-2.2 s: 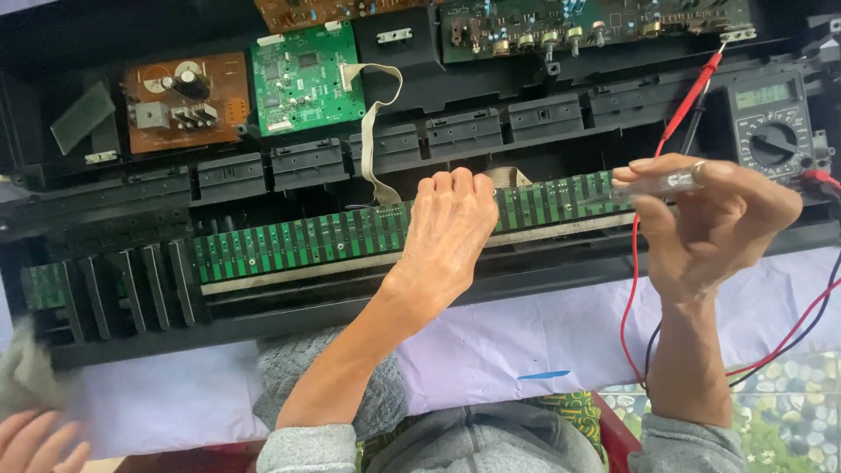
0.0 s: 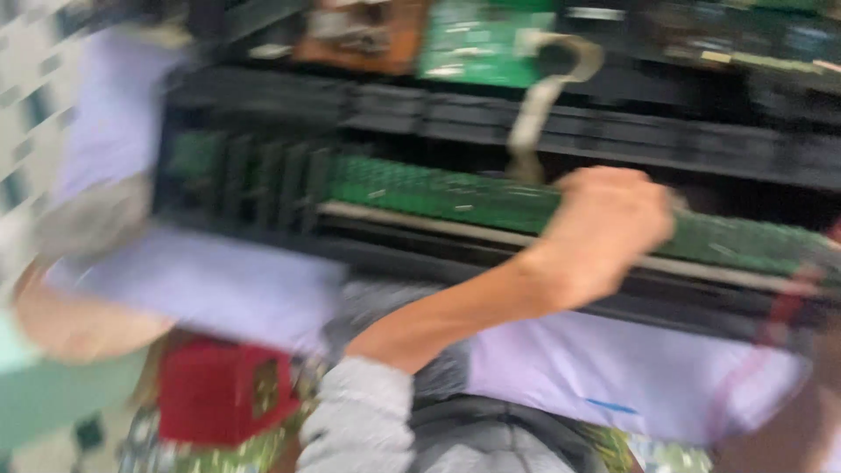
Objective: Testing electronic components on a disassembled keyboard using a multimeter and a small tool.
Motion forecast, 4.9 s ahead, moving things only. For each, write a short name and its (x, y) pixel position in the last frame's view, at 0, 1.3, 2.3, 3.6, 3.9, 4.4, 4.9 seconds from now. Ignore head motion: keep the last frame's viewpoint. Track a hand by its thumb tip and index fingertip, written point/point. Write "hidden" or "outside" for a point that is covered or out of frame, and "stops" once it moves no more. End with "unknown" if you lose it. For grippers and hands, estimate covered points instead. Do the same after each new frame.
clear tester screwdriver with brass cap: hidden outside (786, 286) (767, 275) outside outside outside
left hand: (596, 242)/(629, 227) (567, 238)/(613, 219) stops
right hand: outside/(828, 247) outside (751, 248)/(736, 252) (733, 263)/(753, 255) outside/(832, 268) outside outside

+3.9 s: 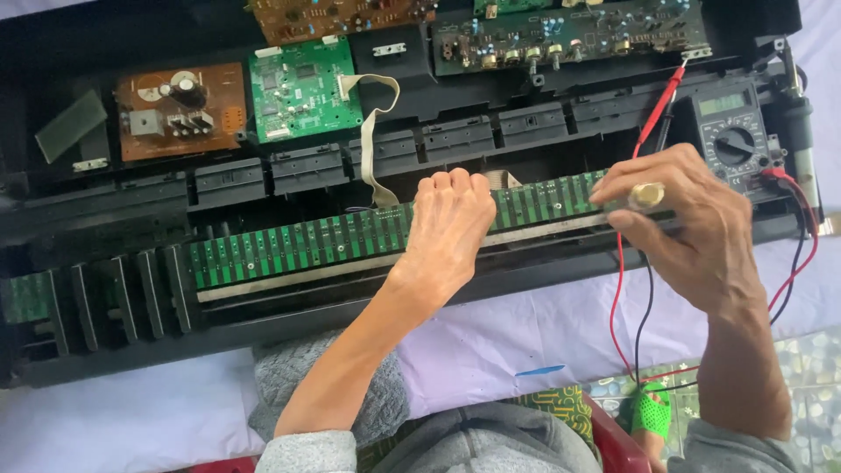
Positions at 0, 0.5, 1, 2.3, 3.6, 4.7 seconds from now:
clear tester screwdriver with brass cap: (628, 198) (641, 186) (640, 189) (631, 184) (642, 174) (627, 177)
right hand: (610, 210)/(603, 196) (616, 189)/(648, 169) (616, 192)/(651, 171) (619, 177)/(654, 161) (631, 171)/(637, 156) (629, 174)/(631, 162)

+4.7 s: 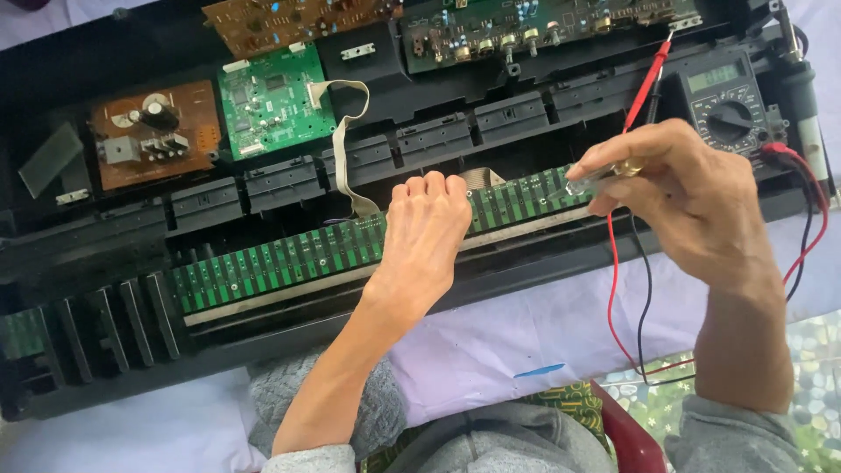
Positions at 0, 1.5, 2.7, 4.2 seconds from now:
clear tester screwdriver with brass cap: (602, 176) (601, 181) (624, 182) (618, 195)
right hand: (605, 172)/(605, 159) (580, 194)/(586, 177) (593, 206)/(595, 187) (583, 206)/(592, 195)

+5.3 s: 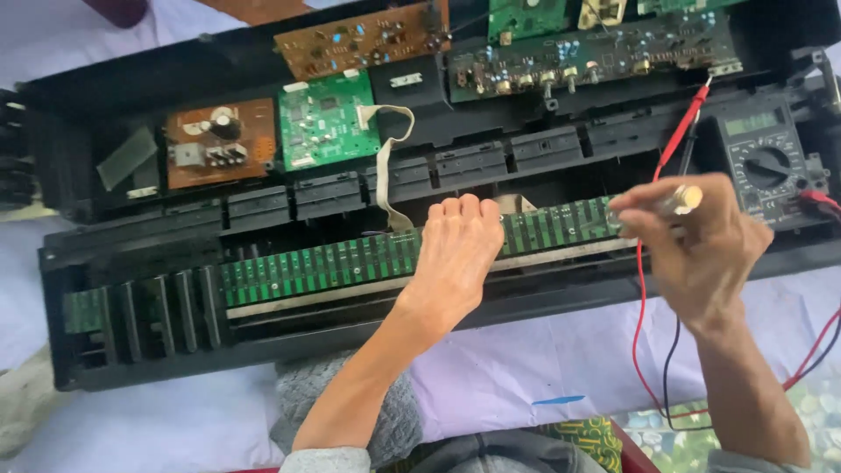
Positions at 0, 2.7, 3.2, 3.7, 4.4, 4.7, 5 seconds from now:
clear tester screwdriver with brass cap: (660, 206) hidden hidden hidden (602, 182) (553, 255) (572, 270)
left hand: (453, 262)/(480, 232) (523, 217)/(514, 204) unknown

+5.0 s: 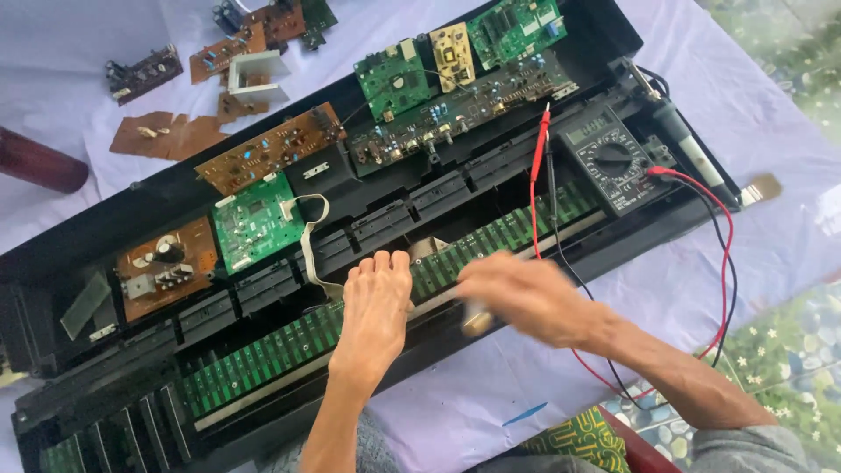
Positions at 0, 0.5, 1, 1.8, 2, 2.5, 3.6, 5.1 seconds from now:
clear tester screwdriver with brass cap: (478, 315) (527, 164) (560, 182) (566, 197) (568, 200) (604, 148) (590, 146) (416, 75)
red and black multimeter probes: (543, 147) (544, 132) (563, 142) (555, 163) (555, 165) stops
left hand: (405, 314)/(399, 279) (405, 316)/(399, 281) (381, 306)/(402, 283) (407, 305)/(403, 287) (405, 305)/(402, 286) (402, 304)/(402, 285) (381, 301)/(401, 282) (393, 314)/(406, 283)
right hand: (489, 288)/(465, 288) (526, 183)/(535, 169) (568, 203)/(565, 169) (587, 215)/(572, 164) (581, 212)/(573, 176) (576, 185)/(622, 102) (571, 161)/(611, 116) (418, 23)/(424, 6)

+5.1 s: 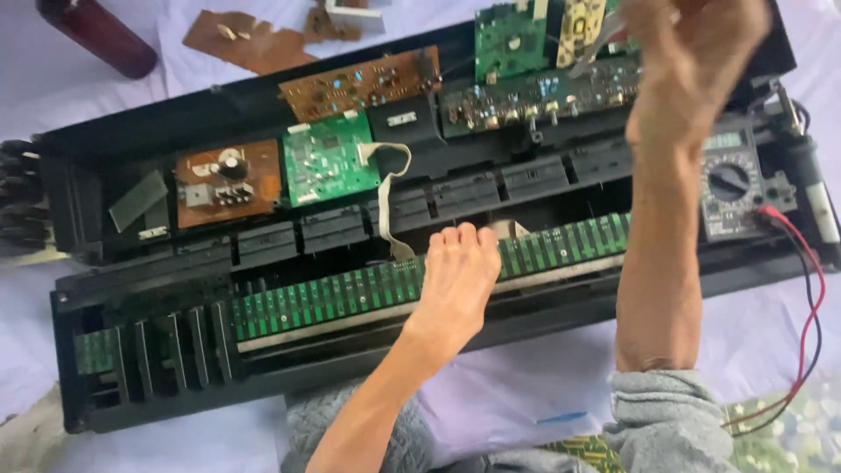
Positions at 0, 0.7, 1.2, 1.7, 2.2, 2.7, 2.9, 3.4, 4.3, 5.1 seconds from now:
clear tester screwdriver with brass cap: (602, 39) (553, 41) (523, 58) (508, 67) (513, 62) (537, 55) (546, 53) (539, 56) (557, 51) (567, 48)
left hand: (453, 289)/(478, 261) (459, 290)/(479, 260) (464, 290)/(476, 258) (465, 290)/(477, 259) (463, 291)/(477, 261) (462, 291)/(478, 261) (461, 291)/(478, 262) (460, 291)/(477, 262) (456, 294)/(478, 264) (476, 297)/(486, 252)
right hand: outside (553, 35)/outside (511, 62)/(524, 43) (502, 74)/(510, 62) (505, 58)/(519, 48) (524, 48)/(539, 44) (538, 43)/(550, 38) (527, 49)/(540, 45) (551, 46)/(561, 36) (564, 43)/(574, 37)

